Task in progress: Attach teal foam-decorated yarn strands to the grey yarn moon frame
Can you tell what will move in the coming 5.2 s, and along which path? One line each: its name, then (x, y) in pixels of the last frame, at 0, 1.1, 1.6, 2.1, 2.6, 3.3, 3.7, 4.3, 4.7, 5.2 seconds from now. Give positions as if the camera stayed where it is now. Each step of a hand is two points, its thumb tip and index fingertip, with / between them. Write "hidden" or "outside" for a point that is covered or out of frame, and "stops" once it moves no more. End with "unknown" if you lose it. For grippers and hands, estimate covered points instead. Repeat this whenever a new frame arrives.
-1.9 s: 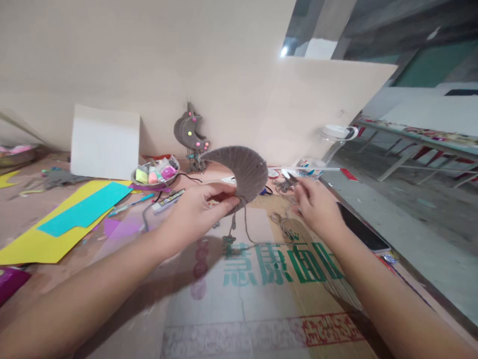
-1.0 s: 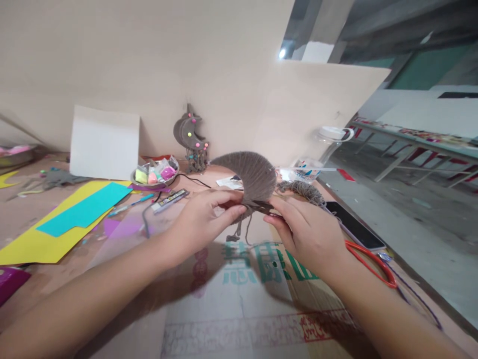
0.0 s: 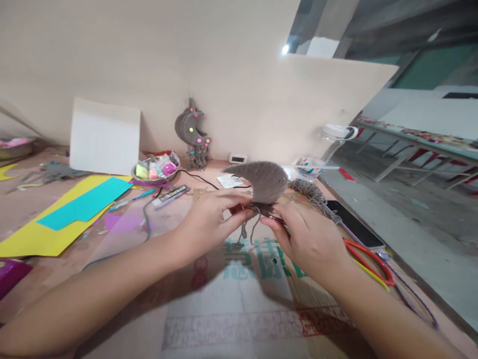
grey yarn-wrapped moon frame: (265, 178) (254, 174) (250, 164) (251, 165) (238, 205) (240, 214) stops
yarn strand with teal heart and flower: (238, 242) (241, 246) (242, 241) (239, 242) (239, 264) (232, 265) (232, 270) (234, 254) (234, 254) (238, 265)
pink thread snips: (269, 211) (280, 192) (279, 214) stops
left hand: (252, 211)/(256, 209) (250, 209)/(245, 205) (245, 202)/(238, 185) (249, 205)/(238, 187) (235, 225)/(234, 211) (233, 217)/(235, 219) (237, 217)/(237, 221) (241, 218)/(239, 220) (240, 219)/(237, 219) (240, 215)/(239, 220)
right hand: (264, 221)/(271, 215) (280, 198)/(281, 191) (252, 254)/(243, 239) (284, 205)/(271, 198) (242, 263)/(245, 276) (246, 250)/(240, 245) (244, 265)/(237, 256) (240, 294)/(229, 270) (244, 296)/(232, 279) (270, 208)/(268, 199)

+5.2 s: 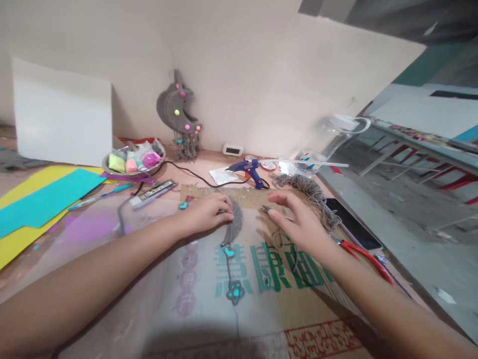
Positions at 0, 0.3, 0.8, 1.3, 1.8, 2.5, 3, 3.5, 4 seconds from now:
blue hot glue gun: (249, 170) (249, 170) (250, 167) (275, 181) (268, 211) (263, 215) stops
left hand: (235, 216)/(233, 221) (234, 219)/(232, 221) (235, 219)/(232, 220) (229, 217)/(232, 220) (229, 216)/(228, 221) (227, 219)/(225, 224) (222, 224)/(222, 227) stops
right hand: (269, 210)/(268, 199) (254, 183)/(256, 171) (249, 176)/(250, 174) (271, 191)/(270, 195) (264, 219)/(266, 224) (258, 222)/(262, 223) (259, 224)/(261, 222) (260, 226)/(264, 227) (260, 228)/(264, 226)

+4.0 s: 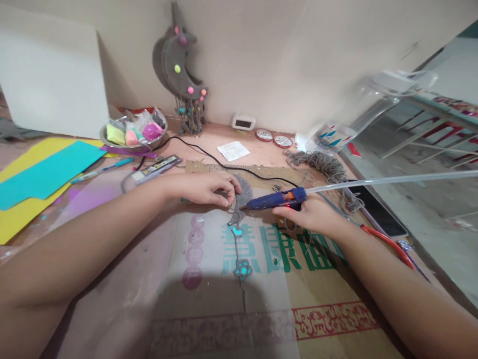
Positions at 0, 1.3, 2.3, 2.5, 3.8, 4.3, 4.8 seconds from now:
blue hot glue gun: (279, 198) (270, 138) (259, 143) stops
left hand: (228, 205)/(228, 208) (234, 199)/(232, 203) (238, 198)/(236, 200) (239, 197)/(236, 200) (230, 199)/(235, 200) (234, 205)/(234, 208) (239, 199)/(236, 201)
right hand: (272, 209)/(276, 207) (266, 144)/(269, 147) (250, 249)/(230, 242) (247, 254)/(232, 250) stops

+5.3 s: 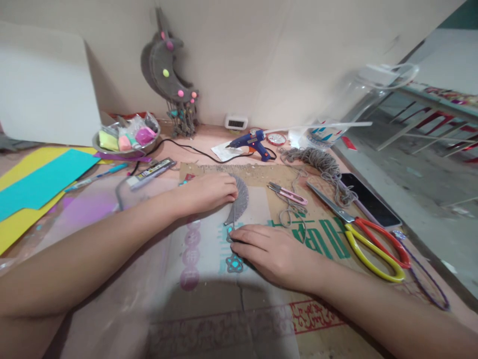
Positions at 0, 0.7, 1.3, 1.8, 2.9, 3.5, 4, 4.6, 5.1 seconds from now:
pink thread snips: (288, 194) (288, 194) (288, 194) (280, 191) (304, 168) (258, 205) (257, 209) (253, 212) (256, 205)
left hand: (235, 198)/(232, 200) (237, 197)/(236, 197) (234, 187)/(239, 189) (234, 190)/(236, 183) (234, 190)/(234, 185) (234, 190)/(234, 184) (234, 192)/(241, 195) (241, 197)/(241, 194) (240, 197)/(241, 194)
right hand: (247, 252)/(232, 248) (246, 252)/(233, 248) (246, 241)/(238, 234) (285, 189)/(279, 186) (310, 174)/(298, 165) (263, 205)/(259, 204) (262, 208)/(258, 206) (258, 213)/(255, 211) (262, 206)/(258, 205)

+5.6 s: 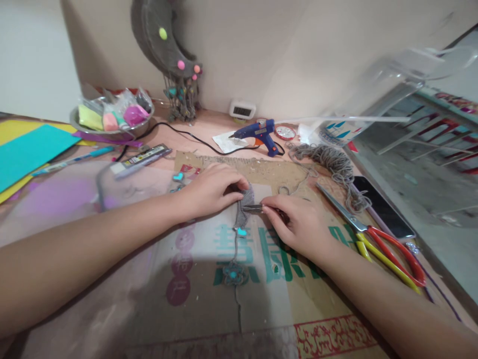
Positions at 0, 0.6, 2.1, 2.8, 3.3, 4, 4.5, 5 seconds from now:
pink thread snips: (261, 208) (265, 205) (259, 201) (264, 198) (283, 196) (260, 211) stops
left hand: (243, 196)/(245, 191) (244, 198)/(245, 192) (245, 186)/(245, 191) (244, 190)/(245, 192) stops
right hand: (265, 208)/(260, 207) (271, 206)/(265, 203) (265, 204)/(260, 201) (271, 200)/(264, 197) (283, 197)/(279, 191) (257, 215)/(258, 207) stops

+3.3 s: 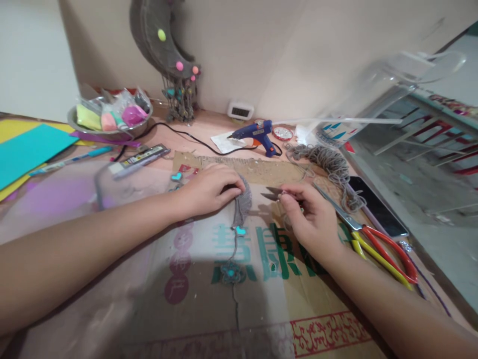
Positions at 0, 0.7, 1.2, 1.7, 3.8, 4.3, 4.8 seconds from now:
pink thread snips: (279, 195) (258, 210) (256, 211) (257, 211) (274, 186) stops
right hand: (280, 197)/(276, 191) (255, 214)/(256, 206) stops

